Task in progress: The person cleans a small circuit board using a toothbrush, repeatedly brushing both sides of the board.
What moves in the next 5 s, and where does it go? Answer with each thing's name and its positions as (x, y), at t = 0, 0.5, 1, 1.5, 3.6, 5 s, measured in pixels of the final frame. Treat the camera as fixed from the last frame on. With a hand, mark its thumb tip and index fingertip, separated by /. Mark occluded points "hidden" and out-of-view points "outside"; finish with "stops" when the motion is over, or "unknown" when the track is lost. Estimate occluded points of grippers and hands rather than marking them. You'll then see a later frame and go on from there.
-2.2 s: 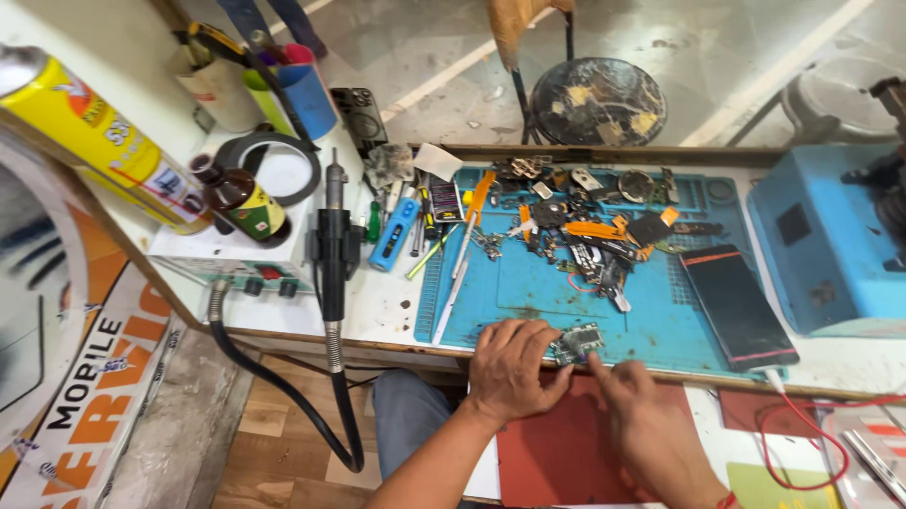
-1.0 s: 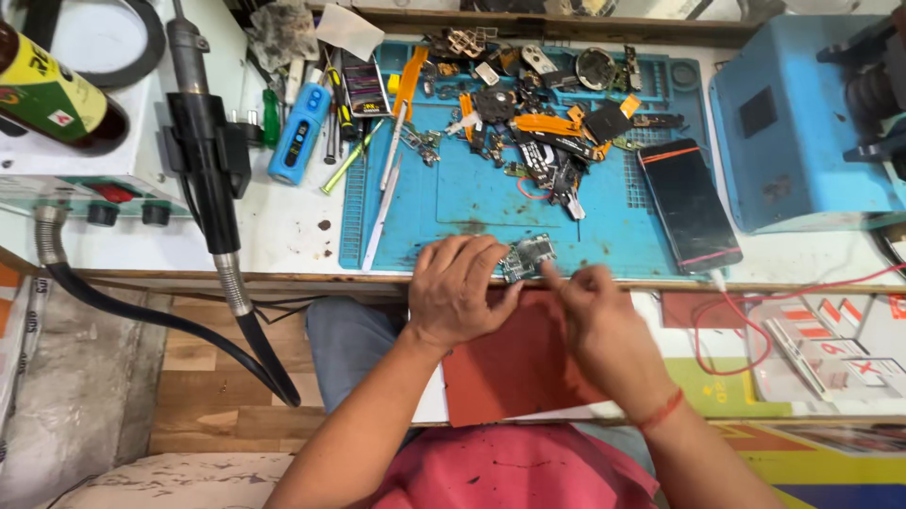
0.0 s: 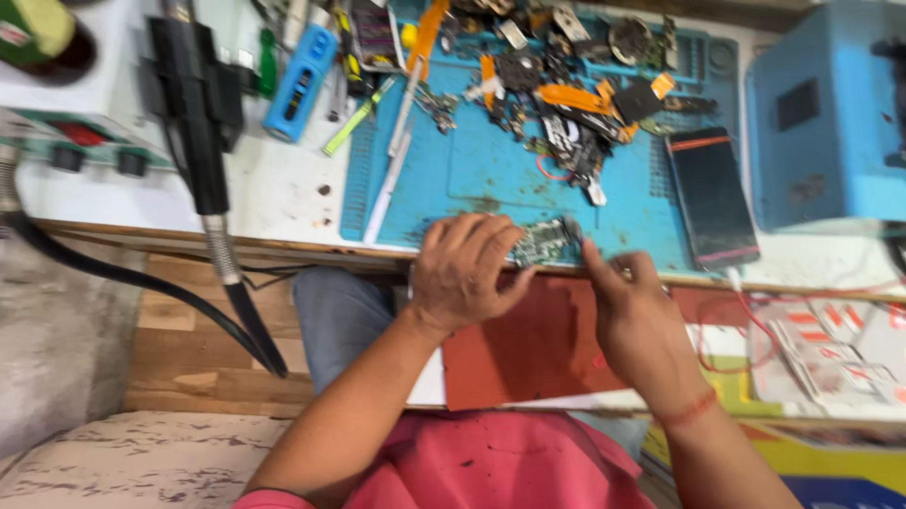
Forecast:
small green circuit board: (542, 242) (537, 245) (542, 249) (539, 246) (514, 236) (531, 231)
purple toothbrush: (586, 257) (564, 232) (579, 264) (581, 243) hidden (543, 259)
right hand: (602, 289)/(586, 244) (578, 265)/(564, 226) (594, 301)/(577, 258) (594, 286)/(587, 242) (555, 297)/(536, 259) (570, 296)/(551, 248)

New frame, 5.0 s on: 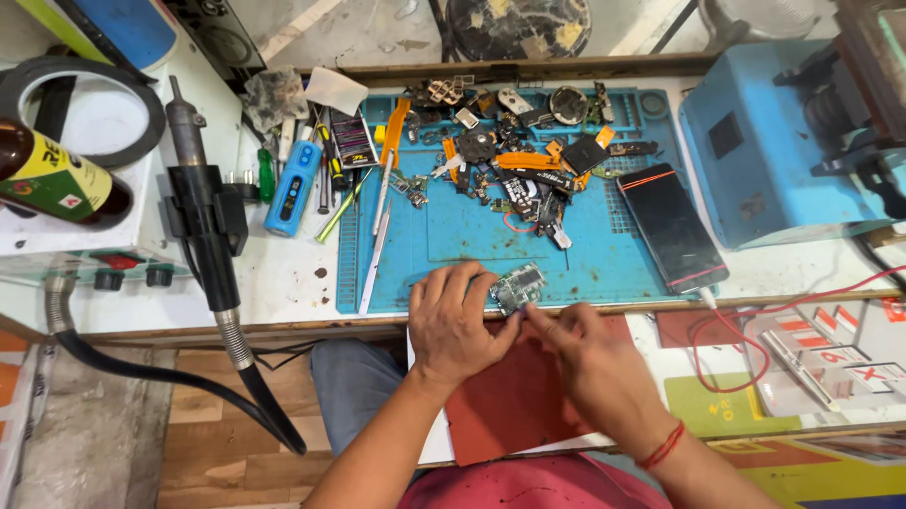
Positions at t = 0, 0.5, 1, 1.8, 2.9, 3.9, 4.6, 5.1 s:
right hand: (562, 341)/(537, 300) (567, 328)/(541, 288) (566, 332)/(547, 288) (551, 347)/(540, 299) (570, 340)/(548, 288) (555, 327)/(530, 289) (554, 321)/(526, 287) (541, 332)/(520, 295)

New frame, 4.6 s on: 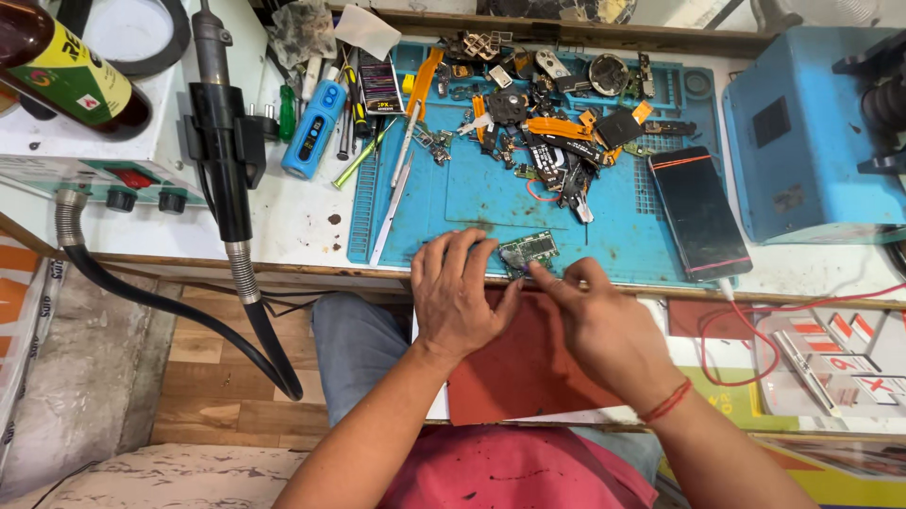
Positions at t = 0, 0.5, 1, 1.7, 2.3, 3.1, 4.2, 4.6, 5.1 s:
purple toothbrush: (538, 273) (532, 279) (523, 267) (566, 267) (544, 253) hidden hidden hidden (543, 281)
right hand: (566, 298)/(540, 262) (551, 308)/(533, 269) (548, 307)/(523, 262) (575, 316)/(554, 268) (575, 290)/(544, 245) (563, 316)/(541, 272) (571, 315)/(547, 283) (567, 313)/(556, 275) (561, 305)/(547, 265)

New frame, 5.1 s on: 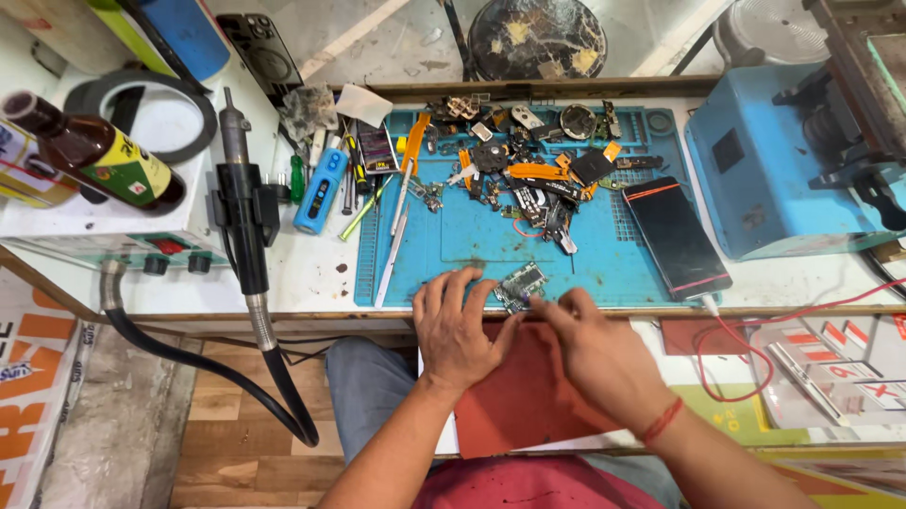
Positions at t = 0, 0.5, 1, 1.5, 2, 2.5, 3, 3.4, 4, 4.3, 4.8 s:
purple toothbrush: (539, 304) (535, 313) (541, 305) (548, 296) (548, 307) (543, 311) (538, 315) (562, 290) (537, 316) (552, 305) (543, 297)
right hand: (558, 326)/(542, 289) (560, 332)/(540, 303) (569, 339)/(552, 305) (558, 333)/(544, 300) (563, 331)/(541, 301) (566, 334)/(544, 304) (559, 339)/(539, 307) (583, 329)/(554, 294) (578, 347)/(540, 303) (564, 334)/(548, 297) (557, 325)/(541, 285)

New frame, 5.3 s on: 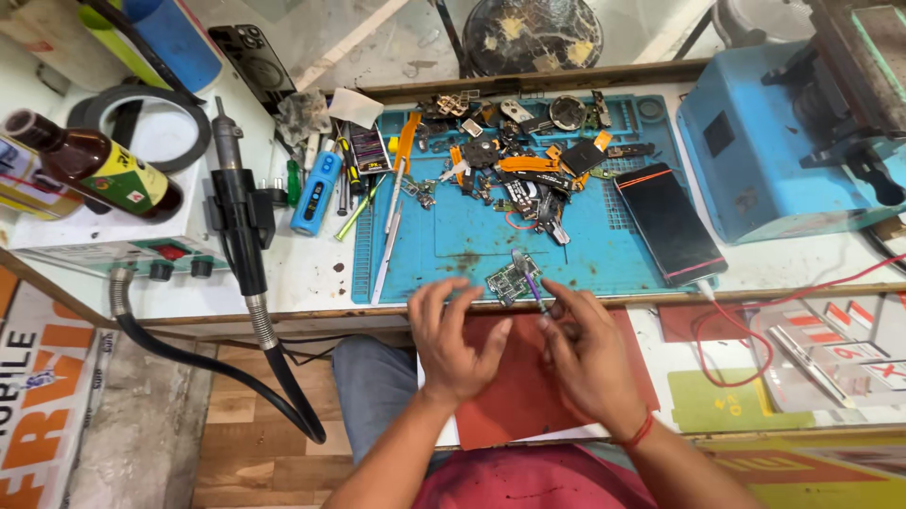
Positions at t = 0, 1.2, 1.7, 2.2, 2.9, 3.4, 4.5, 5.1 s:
purple toothbrush: (539, 300) (475, 299) (483, 303) (491, 309) (481, 316) (489, 311) (499, 313) (471, 301)
left hand: (506, 321)/(480, 289) (477, 320)/(481, 314) (476, 316)/(473, 314) (484, 319)/(478, 319) (472, 320)/(470, 321) (480, 322)/(474, 323) (488, 318)/(482, 322) (477, 313)/(471, 315)
right hand: (540, 329)/(539, 289) (532, 301)/(523, 240) (535, 299)/(525, 244) (535, 297)/(526, 241) (523, 299)/(531, 243) (522, 303)/(535, 246) (524, 303)/(538, 259) (533, 303)/(540, 262)

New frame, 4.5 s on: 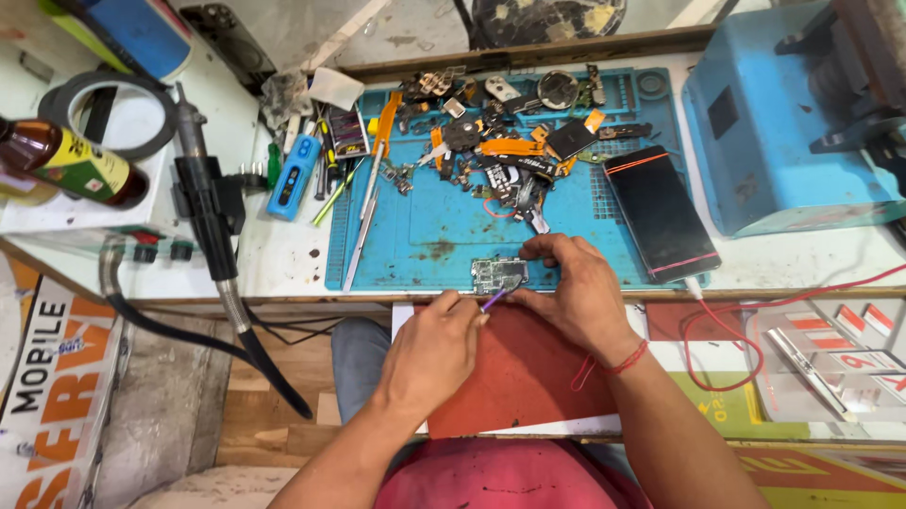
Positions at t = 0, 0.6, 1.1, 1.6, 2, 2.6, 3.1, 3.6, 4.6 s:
small green circuit board: (498, 274) (502, 277) (503, 277) (501, 277) (496, 285) (483, 320) (483, 319) (473, 259) (519, 274)
purple toothbrush: (484, 307) (457, 292) (451, 292) (449, 292) (463, 320) (618, 343) (596, 367) (582, 366) (552, 287)
left hand: (472, 311)/(467, 314) (462, 305)/(457, 306) (459, 307)/(452, 312) (455, 309)/(450, 313) (452, 309)/(468, 306) (494, 342)/(476, 298) (498, 321)/(485, 298) (490, 289)/(468, 267) (523, 308)/(507, 266)
right hand: (513, 297)/(530, 252) (521, 298)/(531, 256) (522, 298)/(532, 258) (521, 297)/(530, 259) (512, 312)/(524, 265) (614, 367)/(606, 342) (590, 380)/(591, 354) (583, 381)/(582, 354) (577, 343)/(556, 288)

